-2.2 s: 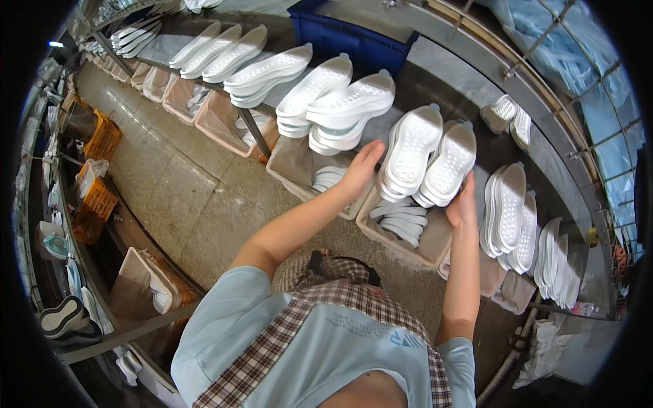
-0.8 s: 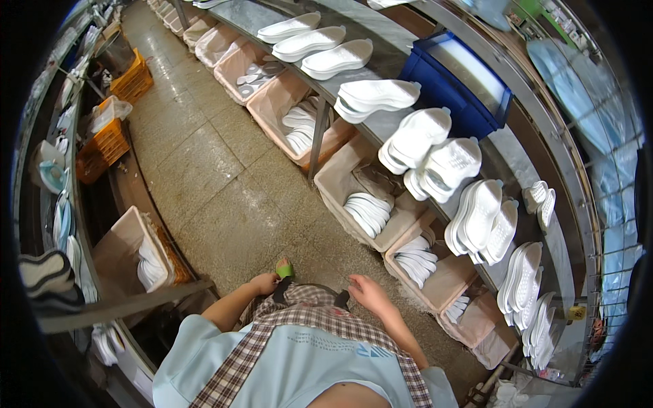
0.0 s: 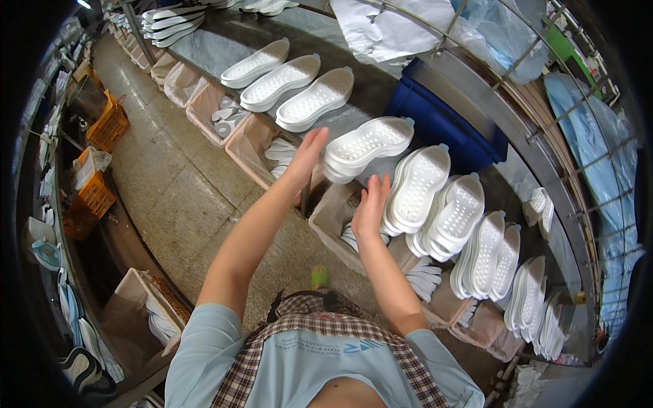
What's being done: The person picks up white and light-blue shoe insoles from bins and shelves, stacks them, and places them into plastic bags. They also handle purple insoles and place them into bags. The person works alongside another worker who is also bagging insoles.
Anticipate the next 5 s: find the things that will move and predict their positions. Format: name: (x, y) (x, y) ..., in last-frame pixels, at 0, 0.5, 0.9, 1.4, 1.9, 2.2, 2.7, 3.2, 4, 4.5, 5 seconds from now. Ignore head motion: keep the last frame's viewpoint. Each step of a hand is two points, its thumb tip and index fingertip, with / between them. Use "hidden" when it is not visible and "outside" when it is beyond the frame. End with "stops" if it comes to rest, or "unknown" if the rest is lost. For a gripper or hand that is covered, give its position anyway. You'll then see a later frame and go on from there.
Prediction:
stack of white soles with blue undersides: (367, 146) (356, 191) (270, 236) (232, 265) (234, 266) (237, 265) (243, 268) (252, 265) (353, 154) (359, 139) (359, 139)
pair of white soles with blue undersides: (456, 212) (456, 212) (456, 212) (456, 212) (456, 212) (456, 212) (456, 212) (456, 212) (456, 212) (457, 210) (465, 227)
left hand: (325, 137)/(323, 131) (321, 229)/(312, 188) (269, 263)/(230, 219) (239, 280)/(200, 242) (242, 282)/(206, 238) (246, 277)/(212, 235) (250, 275)/(221, 236) (263, 269)/(238, 226) (342, 154)/(349, 158) (409, 186)/(415, 158) (420, 246)/(435, 220)
right hand: (376, 179)/(385, 174) (341, 213)/(347, 190) (272, 253)/(270, 230) (231, 281)/(238, 230) (239, 276)/(245, 227) (241, 273)/(246, 226) (248, 276)/(253, 228) (260, 270)/(267, 231) (436, 271)/(443, 265) (470, 217)/(462, 211) (467, 240)/(455, 225)

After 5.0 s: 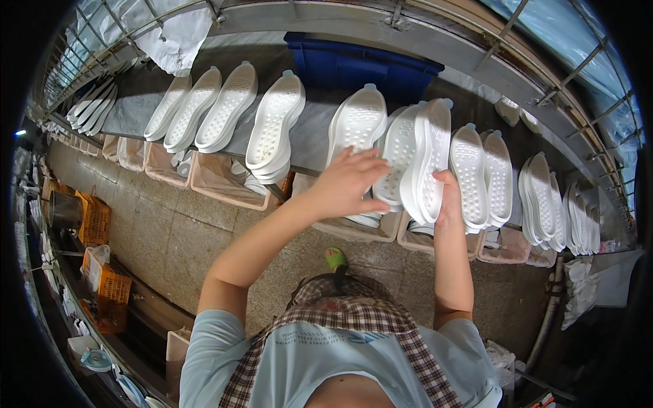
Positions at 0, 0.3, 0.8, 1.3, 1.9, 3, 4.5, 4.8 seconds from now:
pair of white soles with blue undersides: (428, 160) (454, 170) (431, 178) (403, 153) (375, 228) (285, 250) (379, 213) (491, 183)
pair of white soles with blue undersides: (396, 153) (396, 153) (396, 153) (396, 153) (382, 281) (308, 287) hidden (395, 159)
left hand: (382, 205)/(386, 170) (393, 211)/(403, 188) (340, 183)/(346, 159) (353, 198)/(362, 196) (353, 279)/(345, 235) (282, 287)/(266, 259) (356, 275)/(360, 236) (374, 276)/(382, 244)
right hand: (438, 173)/(421, 161) (460, 187)/(450, 171) (442, 190)/(435, 178) (401, 176)/(405, 159) (383, 268)/(397, 240) (308, 280)/(306, 252) (382, 276)/(407, 225) (491, 218)/(495, 194)

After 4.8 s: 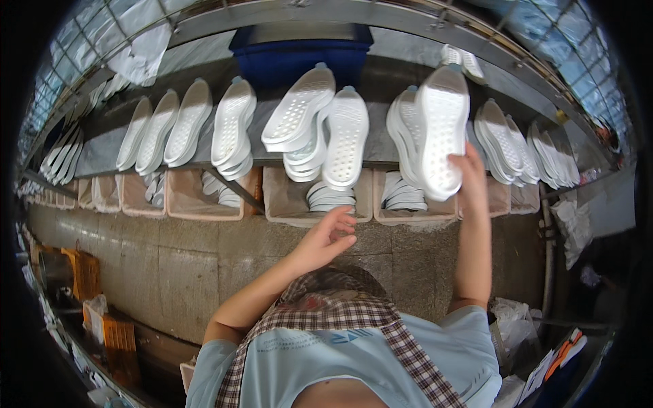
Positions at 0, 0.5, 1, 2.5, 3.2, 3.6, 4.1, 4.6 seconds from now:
pair of white soles with blue undersides: (442, 131) (420, 133) (422, 124) stops
left hand: (352, 241)/(352, 210) (312, 251)/(311, 229) (253, 145)/(239, 131) (249, 166)/(265, 155) unknown
right hand: (448, 159)/(448, 138) (435, 123)/(442, 113) (311, 143)/(324, 127) (312, 113)/(329, 112) (324, 347)/(315, 335) (346, 348)/(342, 343) (438, 343)/(435, 342) (505, 304)/(499, 306)

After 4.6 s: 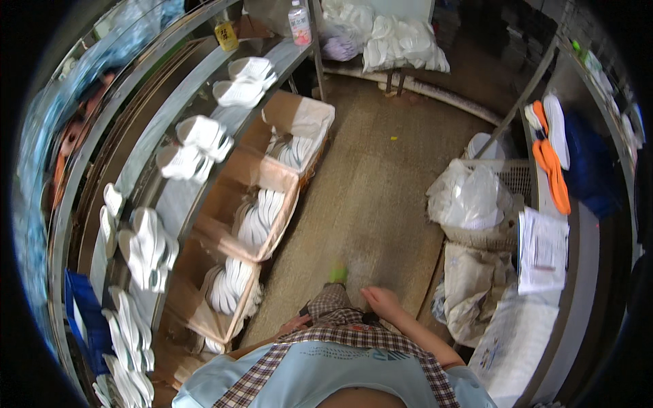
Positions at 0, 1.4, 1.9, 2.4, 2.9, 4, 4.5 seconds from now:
right hand: (362, 293)/(365, 295) (376, 44)/(373, 45) (348, 36)/(345, 38) (293, 24)/(294, 26) (263, 34)/(253, 32) (186, 62)/(186, 66) (146, 101)/(147, 105)

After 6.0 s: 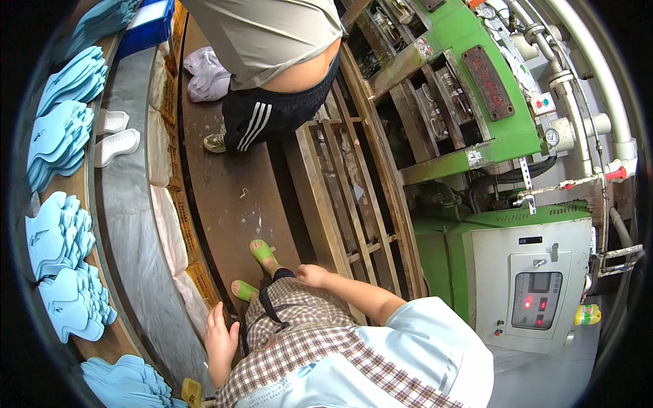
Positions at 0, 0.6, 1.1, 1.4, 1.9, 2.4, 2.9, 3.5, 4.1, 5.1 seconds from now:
left hand: (236, 326)/(218, 305) (241, 327)/(223, 304) (232, 321)/(212, 300) (228, 320)/(205, 301) (206, 358)/(180, 341) unknown
right hand: (300, 278)/(299, 274) (315, 277)/(316, 273) (307, 259)/(309, 256) (297, 247)/(296, 243) (284, 248)/(282, 245) (306, 261)/(307, 260) (287, 277)/(286, 276) stops

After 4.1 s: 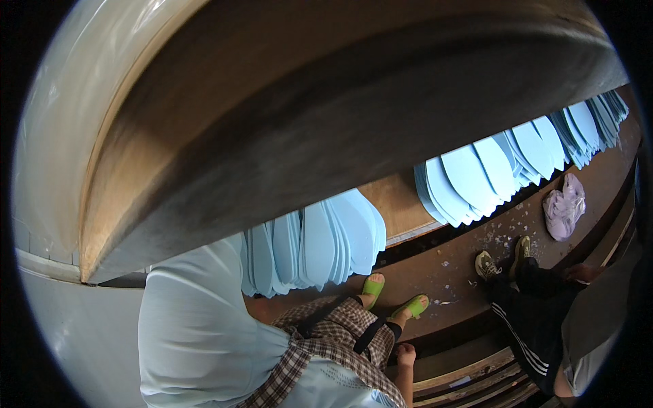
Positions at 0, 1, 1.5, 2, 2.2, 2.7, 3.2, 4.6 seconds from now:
left hand: (349, 78)/(369, 61) (307, 79)/(323, 63) (282, 106)/(294, 95) (279, 106)/(287, 92) (276, 105)/(282, 90) (263, 106)/(265, 87) (270, 117)/(257, 94) (395, 346)/(412, 327)
right hand: (400, 346)/(402, 344) (402, 347)/(402, 345) (405, 346)/(406, 344) (402, 352)/(403, 350) (399, 352)/(400, 350) (402, 349)/(402, 348) (420, 333)/(419, 332) (544, 260)/(543, 256)

